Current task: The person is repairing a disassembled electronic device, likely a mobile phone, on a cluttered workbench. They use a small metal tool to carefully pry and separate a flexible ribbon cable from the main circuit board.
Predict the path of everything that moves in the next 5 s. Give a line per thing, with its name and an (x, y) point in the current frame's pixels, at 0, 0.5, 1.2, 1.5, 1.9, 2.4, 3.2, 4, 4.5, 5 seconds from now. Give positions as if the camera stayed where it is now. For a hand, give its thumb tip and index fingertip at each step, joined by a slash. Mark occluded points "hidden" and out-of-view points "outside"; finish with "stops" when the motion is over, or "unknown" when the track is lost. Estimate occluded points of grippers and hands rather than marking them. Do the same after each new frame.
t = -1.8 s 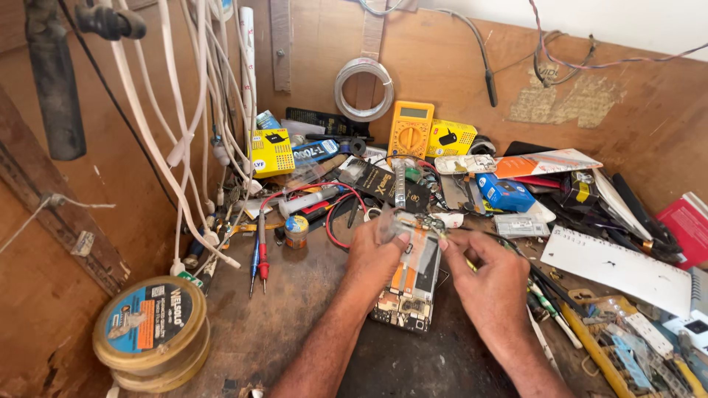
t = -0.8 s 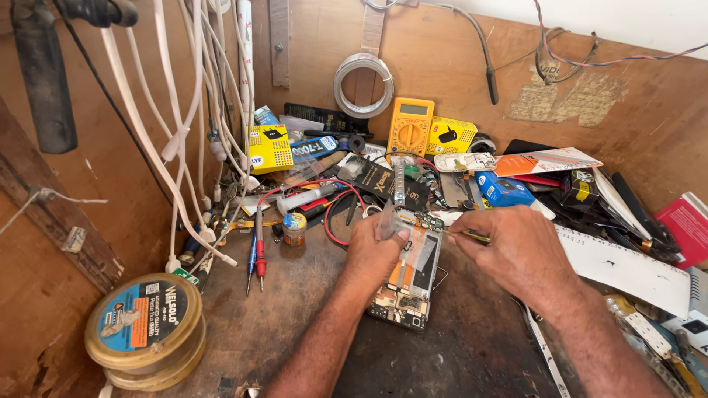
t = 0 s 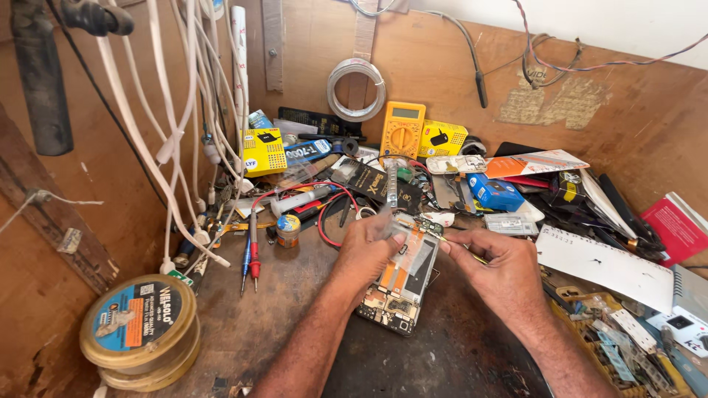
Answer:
gold metal tweezers: (467, 252) (468, 256) (462, 249) (462, 252) hidden hidden hidden (452, 230) (449, 226) (449, 219)
right hand: (449, 250)/(452, 237) (460, 257)/(463, 246) (446, 249)/(453, 244) (439, 247)/(446, 243) (443, 252)/(448, 248) (446, 253)/(447, 247) (446, 252)/(447, 246) (439, 234)/(448, 217) (435, 233)/(440, 223) (434, 227)/(436, 220)

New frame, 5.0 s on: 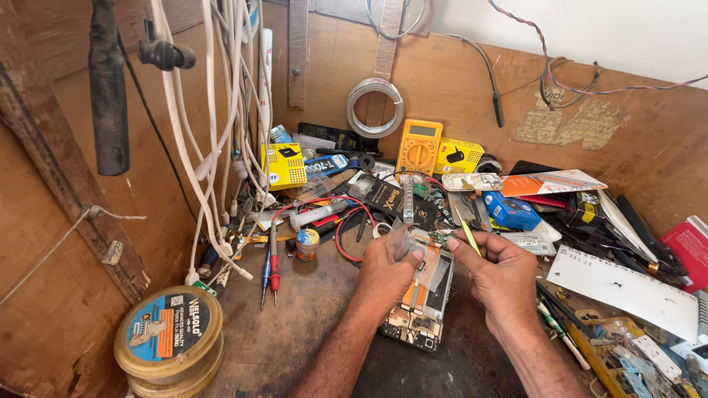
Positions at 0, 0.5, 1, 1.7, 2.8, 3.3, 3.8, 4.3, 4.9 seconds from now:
gold metal tweezers: (469, 237) (467, 233) (475, 234) (491, 234) (489, 236) (490, 235) (497, 235) stops
small green circuit board: (442, 239) (444, 239) (446, 238) (461, 235) (463, 237) (465, 238) (471, 238) stops
left hand: (422, 253)/(427, 232) (423, 254)/(430, 237) (423, 253)/(429, 234) (421, 252)/(430, 235) (422, 249)/(428, 231) (420, 250)/(424, 231) (401, 214)/(419, 236) (381, 206)/(415, 224) (413, 250)/(405, 228)
right hand: (454, 244)/(455, 237) (455, 238)/(460, 248) (461, 240)/(462, 249) (477, 241)/(477, 247) (476, 245)/(475, 252) (479, 245)/(479, 252) (485, 243)/(486, 252) stops

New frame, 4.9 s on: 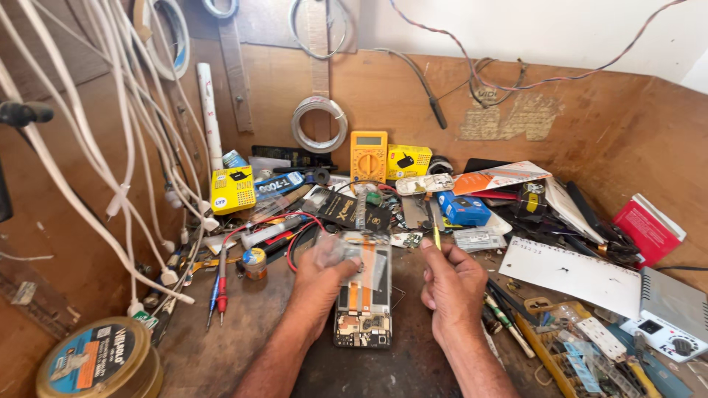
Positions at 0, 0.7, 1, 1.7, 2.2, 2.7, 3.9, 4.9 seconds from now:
opened smartphone with orange ribbon cables: (363, 289) (355, 231) (361, 226) (355, 218) (345, 215) stops
gold metal tweezers: (436, 234) (439, 235) (435, 232) (424, 237) (410, 244) (398, 271) (412, 257) (404, 260)
small green circuit board: (414, 240) (416, 241) (412, 240) (402, 243) (392, 253) (369, 248) (377, 259) (381, 261)
left hand: (355, 260)/(349, 239) (338, 208)/(322, 202) (344, 210)/(331, 212) (334, 163)/(323, 182) (380, 250)/(390, 245) (356, 248)/(367, 242) (371, 267)/(374, 242) (373, 266)/(376, 249)
right hand: (425, 245)/(427, 255) (430, 244)/(428, 255) (424, 242)/(421, 252) (416, 246)/(414, 251) (402, 253)/(400, 259) (386, 281)/(408, 275) (400, 257)/(403, 258) (391, 262)/(392, 259)

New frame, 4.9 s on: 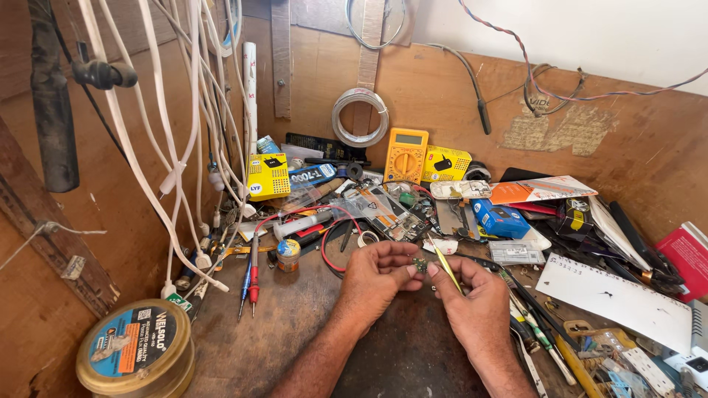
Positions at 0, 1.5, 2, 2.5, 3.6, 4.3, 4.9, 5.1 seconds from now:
left hand: (413, 269)/(415, 251) (415, 264)/(417, 256) (412, 277)/(408, 237) (412, 277)/(410, 245) (412, 272)/(416, 252) stops

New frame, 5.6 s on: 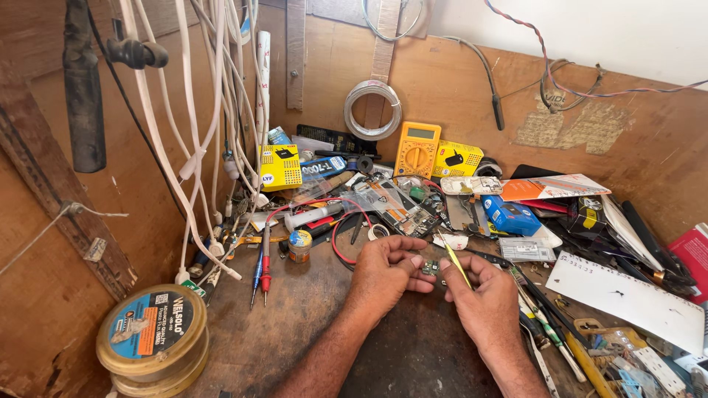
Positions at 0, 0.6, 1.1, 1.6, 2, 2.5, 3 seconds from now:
gold metal tweezers: (457, 263) (458, 264) (469, 264) (471, 269) (466, 269) (475, 269) (474, 277)
small green circuit board: (431, 266) (431, 267) (431, 260) (436, 281) stops
left hand: (419, 257)/(424, 246) (422, 257)/(426, 246) (425, 256)/(425, 240) (420, 255)/(414, 260) (423, 274)/(434, 237) (427, 263)/(427, 241) (424, 261)/(421, 249)
right hand: (445, 263)/(443, 263) (444, 264)/(443, 262) (454, 262)/(464, 264) (460, 270)/(472, 270) (459, 276)/(469, 273) (472, 275)/(479, 273) (468, 278)/(482, 272)

